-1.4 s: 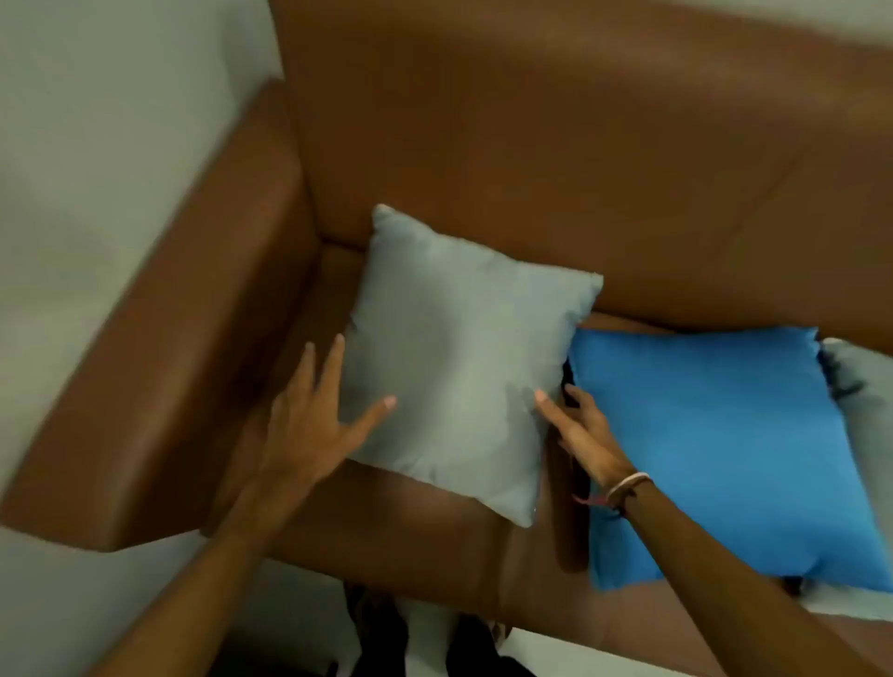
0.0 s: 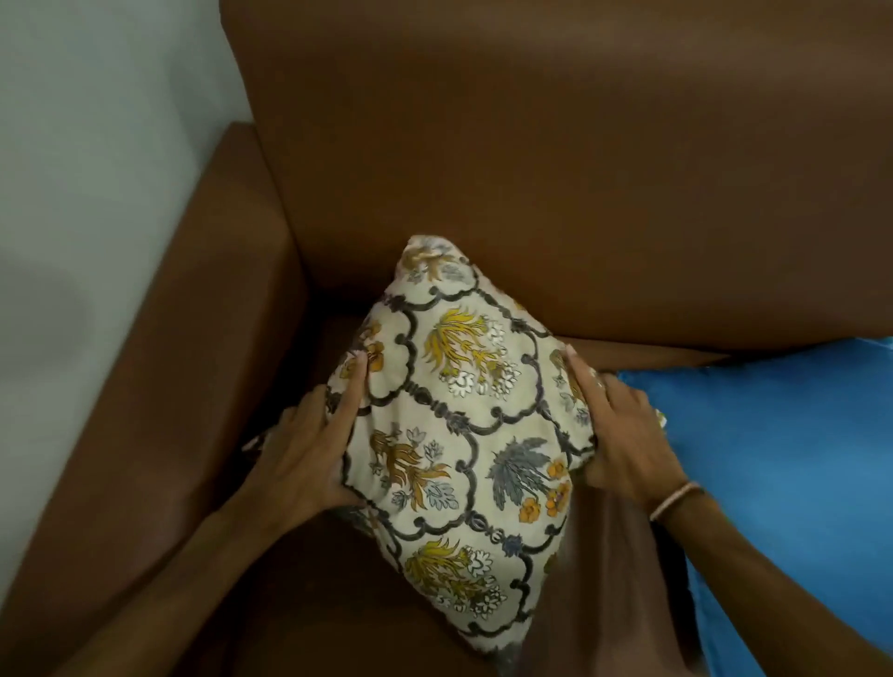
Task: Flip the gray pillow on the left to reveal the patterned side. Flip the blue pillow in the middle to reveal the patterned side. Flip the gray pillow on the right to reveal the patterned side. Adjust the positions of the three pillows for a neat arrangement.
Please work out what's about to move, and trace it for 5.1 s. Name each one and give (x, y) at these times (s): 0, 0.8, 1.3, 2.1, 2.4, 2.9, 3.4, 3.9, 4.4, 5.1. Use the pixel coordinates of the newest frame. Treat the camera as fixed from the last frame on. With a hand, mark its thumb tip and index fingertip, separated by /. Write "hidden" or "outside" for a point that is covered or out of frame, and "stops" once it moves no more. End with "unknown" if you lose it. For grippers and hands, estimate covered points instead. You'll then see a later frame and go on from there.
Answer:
gray pillow with cream floral side: (458, 436) (478, 255) stops
blue pillow with navy fan-patterned side: (795, 489) (789, 500) outside (796, 474) (812, 290) (811, 302) (811, 302) (811, 302) (811, 302) (864, 302)
left hand: (395, 510)/(359, 349) (636, 562)/(565, 460) outside (740, 542)/(758, 418) (727, 353)/(770, 245) outside outside outside outside outside
right hand: (552, 459)/(572, 342) (856, 440)/outside outside outside outside outside outside outside outside outside

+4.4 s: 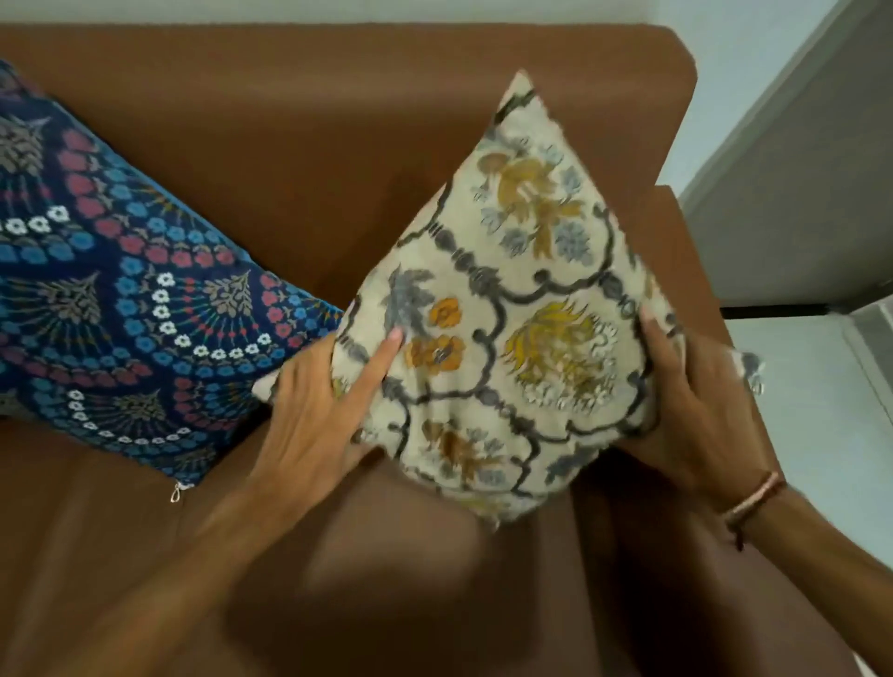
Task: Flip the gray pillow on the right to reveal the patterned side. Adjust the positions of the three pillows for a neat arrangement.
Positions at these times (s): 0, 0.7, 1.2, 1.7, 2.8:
blue pillow with navy fan-patterned side: (109, 300) (84, 294) (95, 289) (103, 301) outside
gray pillow with cream floral side: (509, 328) (529, 266) (519, 285) (459, 295) hidden
left hand: (384, 445)/(383, 322) (259, 383)/(257, 298) (277, 355)/(285, 275) outside outside
right hand: (594, 408)/(651, 303) (360, 369)/(370, 248) (382, 385)/(372, 264) (312, 388)/(287, 261) outside

